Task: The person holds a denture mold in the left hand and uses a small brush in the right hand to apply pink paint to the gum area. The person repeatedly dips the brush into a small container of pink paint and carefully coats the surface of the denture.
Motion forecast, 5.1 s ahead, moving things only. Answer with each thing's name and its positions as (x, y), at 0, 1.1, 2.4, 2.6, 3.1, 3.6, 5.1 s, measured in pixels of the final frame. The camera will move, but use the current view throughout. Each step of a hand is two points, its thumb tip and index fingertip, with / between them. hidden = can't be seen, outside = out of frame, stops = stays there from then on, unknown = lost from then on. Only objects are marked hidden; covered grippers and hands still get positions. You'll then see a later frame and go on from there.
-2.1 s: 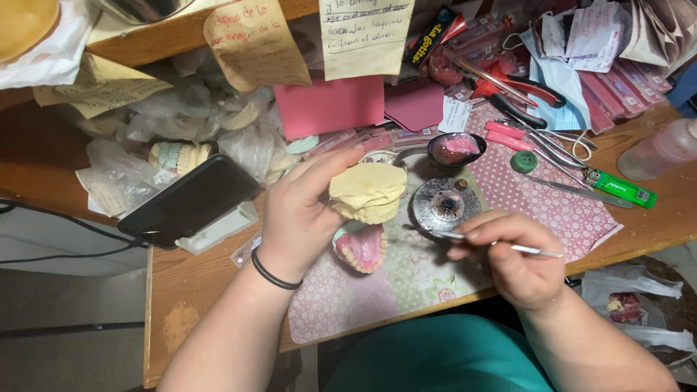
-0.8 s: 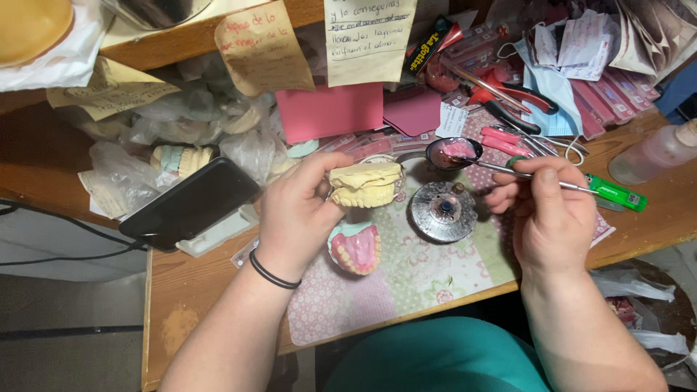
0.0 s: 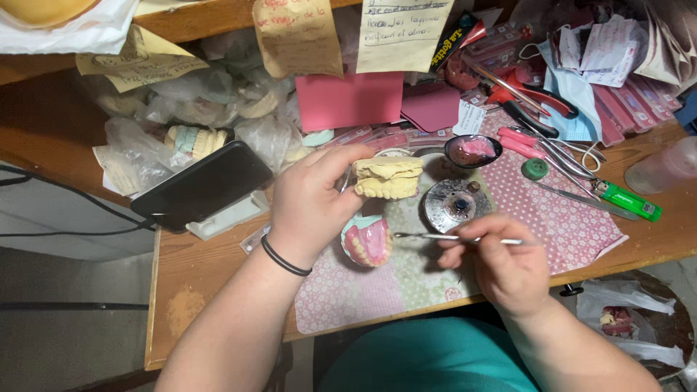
thin metal brush-like wax tool: (463, 238) (455, 264) (438, 260) (439, 262) (435, 252) (443, 251) (534, 205)
right hand: (486, 240)/(462, 235) (467, 274)/(447, 267) (445, 272)/(426, 257) (445, 276)/(426, 260) (439, 265)/(421, 247) (445, 262)/(427, 248) (563, 193)/(535, 199)

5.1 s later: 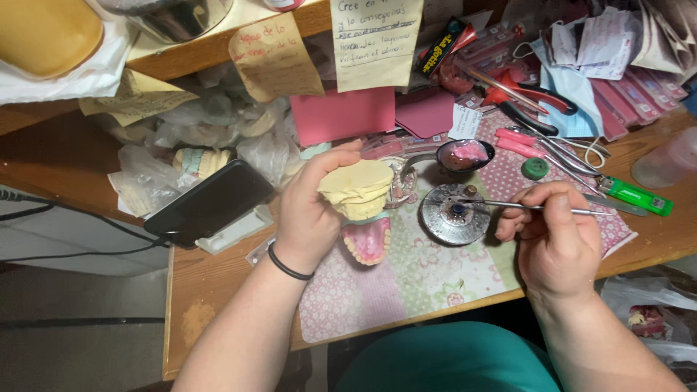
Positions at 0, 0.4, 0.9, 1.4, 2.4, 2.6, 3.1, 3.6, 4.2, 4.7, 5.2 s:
dental articulator with yellow cast and pink denture: (364, 209) (366, 207) (374, 206) (375, 202) (377, 206) stops
thin metal brush-like wax tool: (530, 207) (557, 192) (555, 186) (542, 172) (448, 257) (451, 255) (453, 261) (455, 265) (543, 191) (537, 183) (464, 258)
left hand: (367, 186)/(357, 160) (356, 193)/(358, 157) (362, 197)/(363, 160) (361, 200)/(362, 169) (361, 202)/(360, 173) (364, 199)/(359, 172) (363, 200)/(359, 172) (363, 199)/(358, 171) (362, 199)/(356, 171) (366, 203)/(354, 170) (371, 197)/(350, 171)
right hand: (558, 193)/(532, 200) (573, 183)/(551, 184) (566, 177)/(552, 177) (563, 160)/(539, 165) (456, 270)/(440, 257) (457, 265)/(442, 255) (458, 272)/(445, 259) (459, 275)/(446, 264) (554, 183)/(532, 180) (555, 174)/(534, 175) (464, 276)/(451, 256)

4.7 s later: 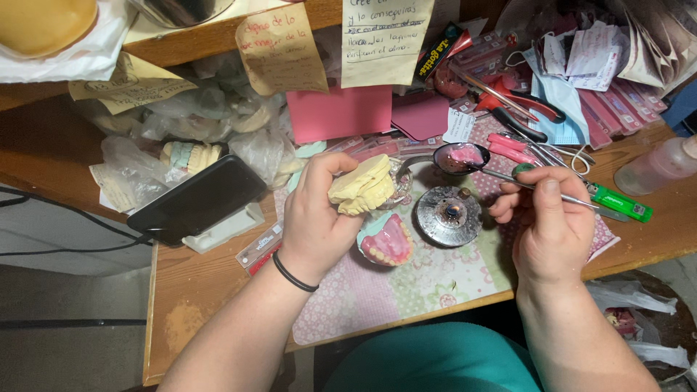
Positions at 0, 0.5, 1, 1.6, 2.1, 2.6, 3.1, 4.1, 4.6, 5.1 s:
thin metal brush-like wax tool: (530, 186) (460, 258) (453, 262) (458, 268) (453, 271) (456, 272) (447, 269) (450, 269) (455, 270) (520, 238)
right hand: (548, 178)/(526, 179) (460, 276)/(446, 257) (460, 276)/(443, 261) (464, 281)/(447, 267) (454, 288)/(438, 267) (463, 289)/(442, 269) (450, 289)/(432, 265) (452, 288)/(436, 265) (458, 287)/(441, 266) (534, 244)/(522, 230)

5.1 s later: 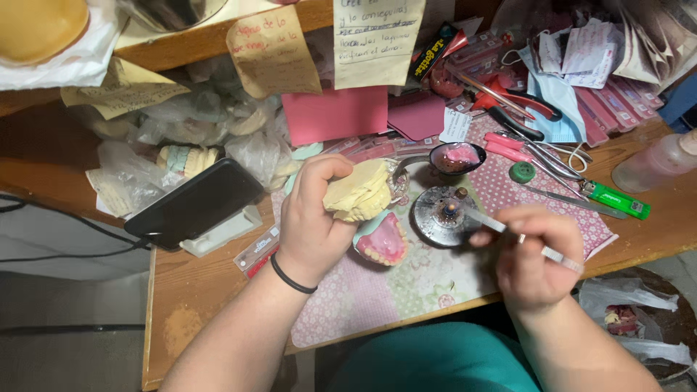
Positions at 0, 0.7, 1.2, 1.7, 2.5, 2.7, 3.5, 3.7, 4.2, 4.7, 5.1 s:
thin metal brush-like wax tool: (516, 236) (518, 200) (530, 179) (530, 180) (470, 238) (472, 243) (514, 209) (516, 205) (521, 203) (522, 204) (523, 211)
left hand: (360, 201)/(347, 173) (374, 199)/(342, 159) stops
right hand: (530, 242)/(518, 229) (541, 184)/(521, 193) (551, 170)/(534, 173) (553, 170)/(536, 176) (487, 246)/(466, 239) (490, 247)/(469, 241) (536, 195)/(513, 203) (543, 188)/(516, 198) (551, 187)/(525, 201) (551, 188)/(526, 199) (548, 196)/(525, 205)

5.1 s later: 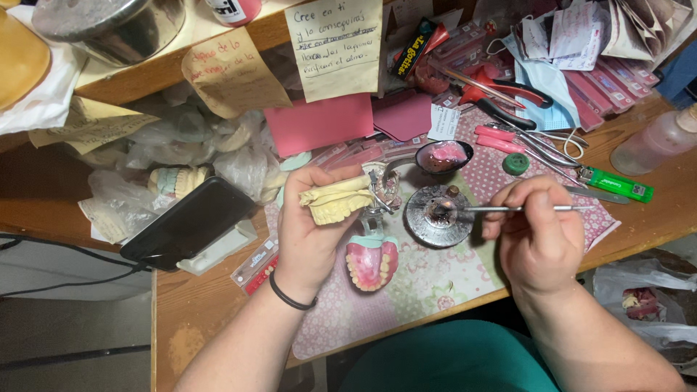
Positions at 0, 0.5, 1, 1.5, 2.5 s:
thin metal brush-like wax tool: (512, 209) (466, 250) (471, 253) (467, 250) (457, 300)
left hand: (360, 208)/(332, 182) (365, 206)/(335, 182) (359, 203)/(330, 180) (352, 199)/(319, 171) (343, 195)/(319, 170)
right hand: (536, 192)/(514, 203) (483, 247)/(453, 246) (492, 253)/(462, 253) (489, 253)/(460, 249) (472, 319)/(448, 304)

